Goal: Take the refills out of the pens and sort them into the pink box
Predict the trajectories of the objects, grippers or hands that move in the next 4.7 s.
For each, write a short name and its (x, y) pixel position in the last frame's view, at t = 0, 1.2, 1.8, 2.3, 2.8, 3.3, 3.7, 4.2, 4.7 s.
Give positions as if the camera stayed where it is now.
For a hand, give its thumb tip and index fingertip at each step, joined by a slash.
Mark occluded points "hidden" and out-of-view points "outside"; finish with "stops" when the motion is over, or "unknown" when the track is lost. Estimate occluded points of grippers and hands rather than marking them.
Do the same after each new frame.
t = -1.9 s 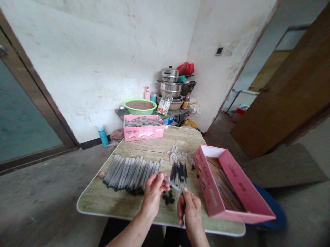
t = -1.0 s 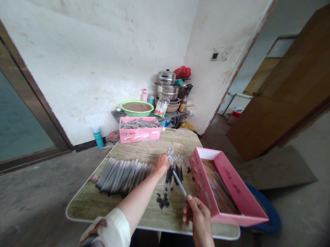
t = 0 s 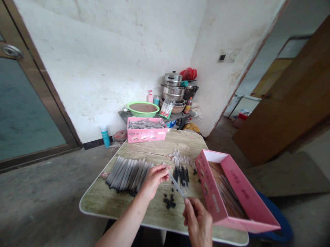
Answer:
translucent grey pen: (177, 185) (177, 180) (161, 175) hidden hidden hidden hidden hidden hidden
black ink refill: hidden hidden hidden hidden hidden hidden (180, 188) (181, 190) (181, 194)
left hand: (170, 170)/(171, 168) (180, 179)/(179, 175) (163, 178)/(166, 168) (167, 167)/(169, 163) (177, 167)/(179, 167) (182, 175)/(182, 176) (181, 175)/(178, 179) (182, 179)/(180, 182) (185, 184)/(186, 187)
right hand: (185, 200)/(183, 203) (181, 193)/(175, 201) (187, 199)/(183, 209) (188, 188)/(188, 188) (190, 191)/(190, 193) (191, 189)/(190, 192) (207, 187)/(206, 190) unknown

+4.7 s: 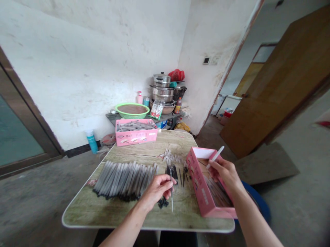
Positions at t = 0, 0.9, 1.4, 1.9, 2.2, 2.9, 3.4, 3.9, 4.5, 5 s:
translucent grey pen: hidden (177, 179) (182, 186) (163, 187) (160, 182) (162, 182) (162, 182) (163, 180) stops
black ink refill: (172, 192) (172, 202) hidden hidden hidden hidden hidden hidden hidden hidden
left hand: (175, 182)/(176, 184) (177, 188)/(174, 184) (168, 170)/(167, 173) (163, 175)/(162, 170) (156, 171)/(155, 167) (157, 172)/(155, 167) (156, 171)/(154, 167) (155, 170)/(152, 164) stops

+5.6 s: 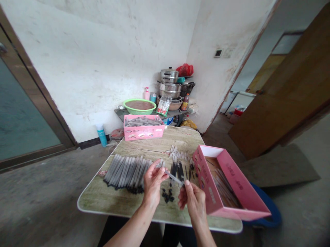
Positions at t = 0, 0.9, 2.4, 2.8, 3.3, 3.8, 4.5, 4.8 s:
translucent grey pen: (174, 178) (174, 178) hidden (170, 179) (183, 175) (181, 176) (173, 178) (171, 179)
small clear end cap: hidden hidden hidden hidden hidden (170, 153) (167, 162) (166, 164)
left hand: (164, 167)/(160, 160) (165, 166)/(160, 159) (153, 163)/(154, 163) (170, 167)/(171, 168) (175, 150)/(174, 148) (172, 153)/(172, 152) (167, 161)/(169, 160) (168, 161)/(168, 161)
right hand: (186, 181)/(182, 191) (185, 181)/(182, 191) (176, 181)/(175, 183) (171, 181)/(170, 191) (184, 185)/(186, 196) (184, 187)/(183, 199) (177, 191)/(176, 200) (175, 191)/(175, 201)

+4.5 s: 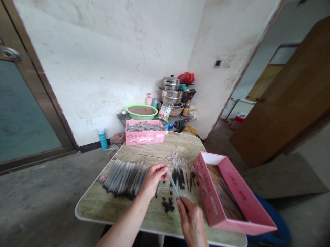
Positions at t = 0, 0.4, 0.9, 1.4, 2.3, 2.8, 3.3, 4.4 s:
translucent grey pen: (174, 185) (172, 186) (171, 185) (148, 132) hidden hidden hidden hidden
left hand: (168, 168)/(170, 166) (169, 168)/(169, 168) (171, 172)/(171, 170) (151, 126)/(150, 127) (143, 171)/(142, 163) (176, 179)/(176, 176) (174, 177)/(173, 174) (187, 194)/(184, 196)
right hand: (178, 200)/(177, 209) (176, 200)/(175, 211) (177, 194)/(171, 203) (182, 200)/(176, 209) (196, 206)/(193, 209) (220, 193)/(222, 195) unknown

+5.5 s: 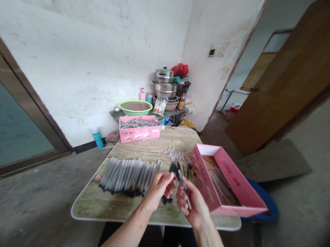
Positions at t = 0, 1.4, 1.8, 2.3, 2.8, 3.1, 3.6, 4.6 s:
translucent grey pen: (185, 190) (164, 175) (166, 176) (167, 176) (168, 176) stops
left hand: (175, 174)/(176, 182) (160, 165)/(160, 168) (163, 166)/(163, 169) (162, 165)/(162, 168) (160, 167)/(162, 170) (162, 169)/(164, 171) stops
right hand: (181, 177)/(180, 188) (174, 184)/(176, 188) (174, 187)/(178, 190) (175, 186)/(178, 188) (178, 184)/(178, 183) (181, 180)/(178, 191) (181, 181)/(179, 192) (181, 182)/(179, 196)

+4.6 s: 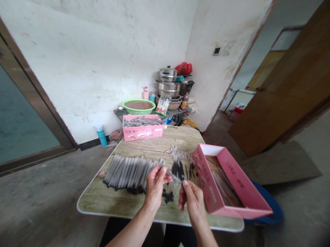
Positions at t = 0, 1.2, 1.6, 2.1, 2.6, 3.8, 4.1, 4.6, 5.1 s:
translucent grey pen: (173, 176) (187, 176) (189, 176) (188, 178) (182, 175) (180, 180) (174, 183) hidden hidden
small clear end cap: hidden hidden hidden hidden (173, 157) (173, 164) hidden hidden hidden
left hand: (166, 167)/(167, 170) (166, 173)/(167, 176) (177, 156)/(175, 155) (179, 152)/(177, 151) (174, 156)/(173, 155) (174, 161)/(173, 160) (171, 162)/(170, 162) (142, 156)/(144, 158) (146, 157)/(147, 154)
right hand: (184, 181)/(182, 195) (193, 186)/(189, 194) (195, 187)/(191, 195) (196, 189)/(192, 197) (191, 190)/(191, 206) (190, 194)/(187, 207) (182, 191)/(176, 203) (181, 199)/(181, 210) (198, 194)/(198, 207)

